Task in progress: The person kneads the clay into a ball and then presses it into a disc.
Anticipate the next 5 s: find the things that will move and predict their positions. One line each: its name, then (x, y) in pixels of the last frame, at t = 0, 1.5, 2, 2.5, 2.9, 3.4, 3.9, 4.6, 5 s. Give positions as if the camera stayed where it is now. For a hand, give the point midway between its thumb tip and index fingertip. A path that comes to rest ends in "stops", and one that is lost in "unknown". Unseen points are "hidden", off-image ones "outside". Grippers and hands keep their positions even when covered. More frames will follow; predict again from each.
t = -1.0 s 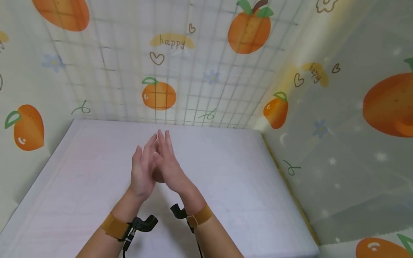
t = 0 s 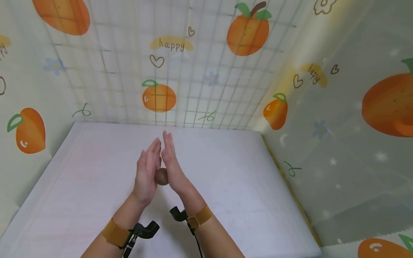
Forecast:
brown clay ball: (162, 176) hidden (156, 184) (157, 182) (158, 181) (164, 179) (156, 182) stops
right hand: (179, 139) (165, 148) (166, 151) (167, 147) (172, 149) (174, 139) (170, 147) (168, 143) (167, 144)

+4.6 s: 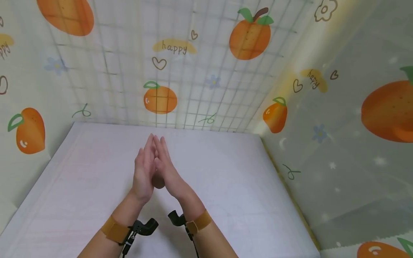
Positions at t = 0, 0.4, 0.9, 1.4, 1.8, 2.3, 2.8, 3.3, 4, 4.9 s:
left hand: (164, 141) (172, 147) (167, 142) (174, 149) (164, 142) (173, 148) (168, 143) (162, 139) (160, 138) (166, 136)

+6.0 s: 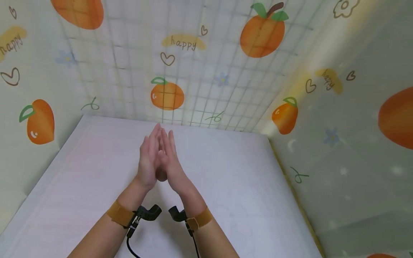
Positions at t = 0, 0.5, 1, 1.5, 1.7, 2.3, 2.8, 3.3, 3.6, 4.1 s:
brown clay ball: (161, 174) (169, 174) (163, 179) (168, 175) (165, 175) (164, 180) (169, 175) (178, 169) hidden hidden
left hand: (171, 131) (178, 140) (172, 134) (174, 137) (168, 134) (173, 136) (175, 132) (177, 136) (179, 145) unknown
right hand: (177, 137) (180, 133) (177, 141) (179, 134) (178, 139) (177, 144) (181, 144) (192, 140) (219, 141) unknown

